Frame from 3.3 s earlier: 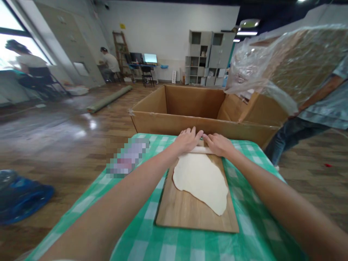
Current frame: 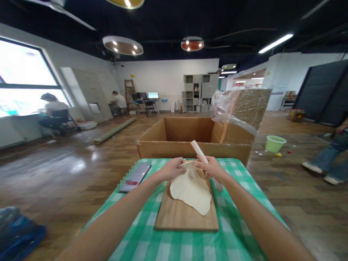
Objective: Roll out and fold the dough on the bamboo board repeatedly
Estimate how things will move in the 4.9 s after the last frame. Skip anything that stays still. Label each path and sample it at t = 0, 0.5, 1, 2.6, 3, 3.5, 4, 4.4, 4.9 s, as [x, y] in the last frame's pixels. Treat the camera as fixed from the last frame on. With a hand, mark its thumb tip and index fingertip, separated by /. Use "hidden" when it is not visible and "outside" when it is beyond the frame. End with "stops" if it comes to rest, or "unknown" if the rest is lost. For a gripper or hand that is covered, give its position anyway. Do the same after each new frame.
light wooden rolling pin: [205, 162] [207, 161] [203, 162] [191, 178] [190, 187] [192, 179] [191, 167] [194, 164] [193, 163]
flat sheet of pale dough: [192, 188] [195, 185] [189, 192] [190, 196] stops
left hand: [186, 171]/[185, 169] [186, 182]/[185, 182] [178, 177]/[176, 177] [186, 173]/[185, 170] [187, 200]/[181, 181] [189, 173]/[183, 166] [189, 155]/[186, 156] [190, 151]/[186, 156] [188, 156]/[186, 160]
right hand: [196, 165]/[199, 165] [197, 163]/[203, 165] [199, 170]/[203, 172] [193, 174]/[197, 168] [192, 202]/[198, 180] [193, 178]/[195, 170] [193, 157]/[194, 156] [195, 151]/[197, 149] [193, 152]/[197, 151]

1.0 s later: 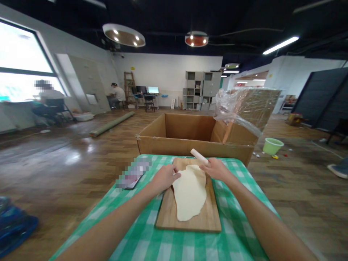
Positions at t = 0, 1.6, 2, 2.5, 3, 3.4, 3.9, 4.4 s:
light wooden rolling pin: [206, 161] [192, 177] [192, 186] [193, 178] [192, 165] [195, 162] [194, 162] [192, 166]
left hand: [180, 175]/[177, 175] [188, 172]/[187, 168] [189, 199]/[183, 179] [191, 171]/[185, 164] [191, 153]/[187, 154] [192, 149]/[187, 154] [189, 154]/[187, 157] [189, 162]/[189, 158]
right hand: [201, 169]/[205, 171] [195, 173]/[198, 167] [194, 201]/[200, 179] [195, 177]/[197, 169] [195, 156]/[195, 154] [196, 150]/[199, 147] [194, 150]/[199, 149] [193, 162]/[195, 160]

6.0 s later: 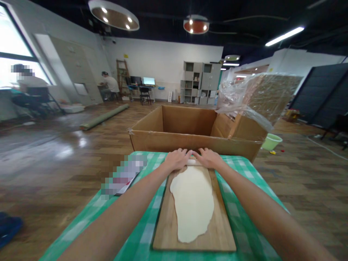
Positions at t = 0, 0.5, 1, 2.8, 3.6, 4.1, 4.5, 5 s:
light wooden rolling pin: [194, 162] [195, 159] [193, 162] [193, 162] [197, 177] [197, 182] [196, 168] [195, 164]
left hand: [189, 158]/[192, 154] [192, 148]/[186, 153] [188, 160]/[191, 155] [190, 158]/[190, 152] [194, 185]/[187, 168] [194, 198]/[186, 174] unknown

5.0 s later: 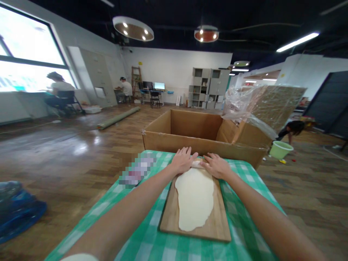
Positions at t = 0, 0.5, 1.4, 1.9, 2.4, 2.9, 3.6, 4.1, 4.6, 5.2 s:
light wooden rolling pin: [198, 165] [203, 165] [219, 161] [214, 167] [215, 163] [198, 179] [194, 191] [197, 176] [199, 169] [196, 180]
flat sheet of pale dough: [195, 196] [195, 196] [196, 193] [195, 192] [196, 183] [195, 179] stops
left hand: [193, 162]/[195, 153] [184, 175]/[177, 166] [191, 178]/[188, 176] [191, 195]/[191, 189] [184, 174]/[182, 175] [175, 160]/[178, 159] [196, 196]/[188, 174] [196, 171]/[192, 162] [196, 156]/[193, 151] [193, 173]/[190, 164]
right hand: [201, 164]/[203, 157] [206, 171]/[208, 172] [211, 168]/[213, 172] [210, 179]/[216, 181] [212, 171]/[221, 179] [201, 186]/[208, 185] [198, 185]/[196, 173] [197, 169]/[199, 161] [201, 152]/[201, 154] unknown

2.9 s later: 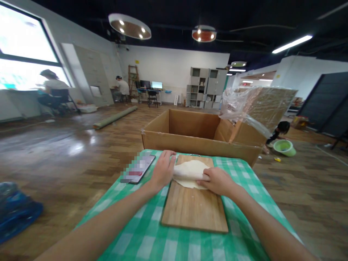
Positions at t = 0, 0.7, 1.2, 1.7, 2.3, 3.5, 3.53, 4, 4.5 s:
light wooden rolling pin: [197, 176] [194, 187] [196, 174] [197, 167] [195, 177] [195, 172] [195, 171] [197, 167] [194, 165]
left hand: [175, 158]/[178, 157] [195, 192]/[188, 171] [195, 168]/[191, 160] [195, 154]/[192, 150] [192, 171]/[190, 162] [194, 164]/[192, 157] [194, 163]/[193, 156] [194, 156]/[194, 154] [195, 155]/[194, 152]
right hand: [200, 182]/[207, 182] [197, 182]/[195, 171] [196, 167]/[198, 159] [200, 151]/[200, 152] unknown

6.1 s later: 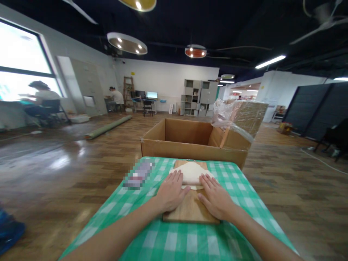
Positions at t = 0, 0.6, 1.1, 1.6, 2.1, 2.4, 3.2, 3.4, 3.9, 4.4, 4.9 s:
light wooden rolling pin: [191, 183] [190, 172] [190, 167] [190, 173] [191, 177] [210, 165] [213, 167] [214, 165] [213, 184] [214, 170] [199, 184]
flat sheet of pale dough: [191, 175] [191, 175] [191, 175] [191, 175] [191, 175] [191, 176] [191, 175] [191, 175] [192, 193] [197, 194] [197, 196]
left hand: [189, 188]/[184, 175] [188, 165]/[188, 163] [187, 159]/[189, 156] [186, 166]/[186, 162] [171, 168]/[170, 166] [176, 173]/[173, 173] [172, 169]/[172, 171] [173, 168]/[171, 171] [173, 172]/[171, 175] [199, 201]/[197, 184] [184, 181]/[182, 167]
right hand: [199, 195]/[200, 178] [195, 169]/[197, 163] [197, 164]/[193, 159] [195, 172]/[197, 164] [204, 179]/[203, 178] [209, 173]/[210, 173] [211, 177]/[216, 176] [211, 176]/[217, 177] [213, 197]/[220, 201] [213, 173]/[217, 184] [207, 189]/[211, 193]

